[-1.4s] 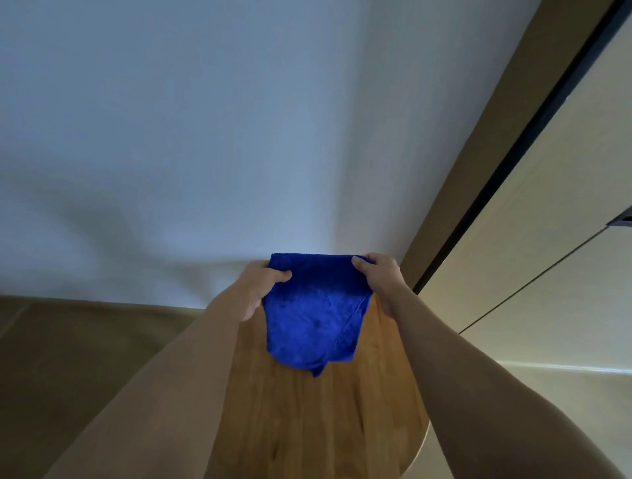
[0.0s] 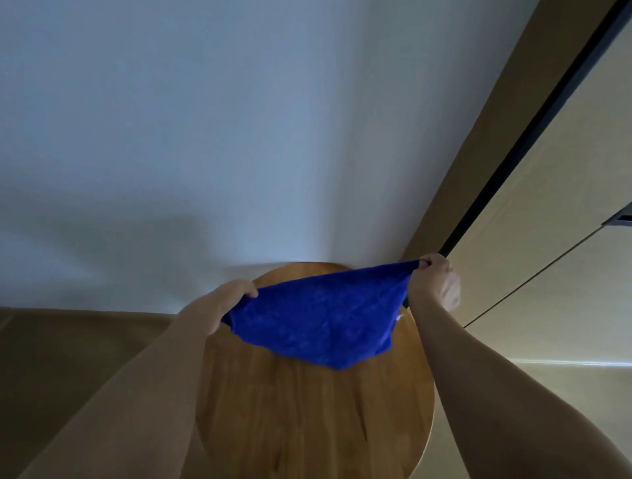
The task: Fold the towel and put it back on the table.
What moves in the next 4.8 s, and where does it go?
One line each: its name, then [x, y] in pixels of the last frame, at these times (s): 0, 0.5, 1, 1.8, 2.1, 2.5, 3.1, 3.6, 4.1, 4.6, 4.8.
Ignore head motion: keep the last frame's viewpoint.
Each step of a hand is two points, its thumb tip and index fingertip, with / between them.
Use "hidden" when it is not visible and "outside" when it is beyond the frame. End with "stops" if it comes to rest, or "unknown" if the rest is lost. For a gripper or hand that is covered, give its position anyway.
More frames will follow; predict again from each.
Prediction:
blue towel: [326, 316] [323, 357] [321, 396] [343, 316] [338, 295] [336, 302] [325, 332] [322, 315] [319, 310] [325, 264] [326, 314]

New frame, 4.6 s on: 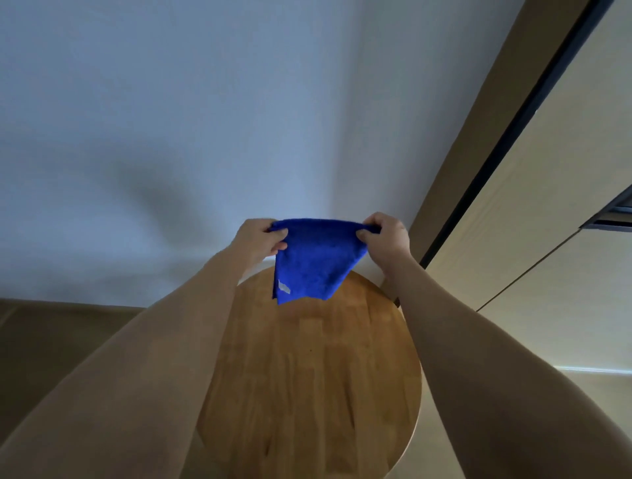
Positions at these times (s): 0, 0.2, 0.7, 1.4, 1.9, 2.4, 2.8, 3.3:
blue towel: [316, 257] [316, 304] [308, 367] [310, 348] [308, 345] [309, 349] stops
left hand: [283, 235]/[287, 235] [282, 309]/[283, 306] [284, 402]/[282, 403] [294, 334]/[265, 332] [286, 330]/[284, 330] [287, 334]/[268, 320] [282, 354]/[262, 352] [303, 345]/[291, 319]
right hand: [360, 235]/[358, 232] [351, 306]/[350, 302] [344, 403]/[346, 397] [332, 347]/[352, 350] [336, 342]/[332, 333] [334, 362]/[338, 388] [334, 343]/[346, 345] [338, 341]/[338, 318]

